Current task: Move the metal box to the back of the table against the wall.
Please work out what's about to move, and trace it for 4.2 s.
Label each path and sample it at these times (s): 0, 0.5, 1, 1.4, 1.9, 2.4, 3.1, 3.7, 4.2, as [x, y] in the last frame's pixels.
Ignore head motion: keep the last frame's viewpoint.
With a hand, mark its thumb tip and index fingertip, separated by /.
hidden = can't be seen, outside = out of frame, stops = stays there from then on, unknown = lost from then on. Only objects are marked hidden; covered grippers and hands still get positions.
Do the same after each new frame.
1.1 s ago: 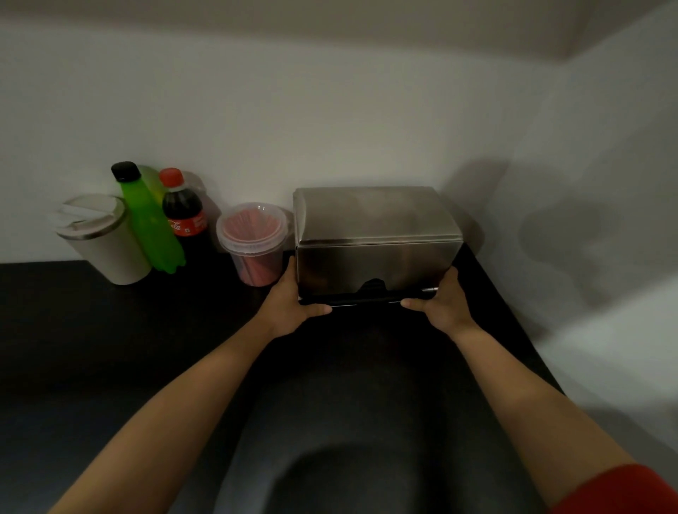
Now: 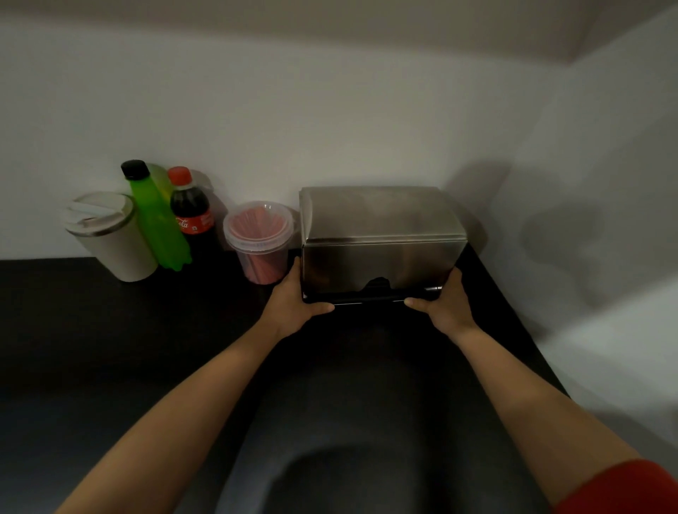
left hand: [331, 306]/[313, 256] [330, 306]/[309, 255] [330, 306]/[309, 252] [330, 306]/[308, 261] [310, 303]/[283, 265] [257, 278]/[232, 252] [231, 228]/[223, 218] [231, 230]/[223, 220] [231, 231]/[225, 229]
right hand: [405, 300]/[439, 262] [400, 299]/[437, 261] [401, 300]/[437, 264] [398, 299]/[442, 274] [367, 311]/[388, 286] [284, 317]/[301, 286] [233, 261]/[271, 226] [224, 266]/[268, 227] [226, 266]/[270, 228]

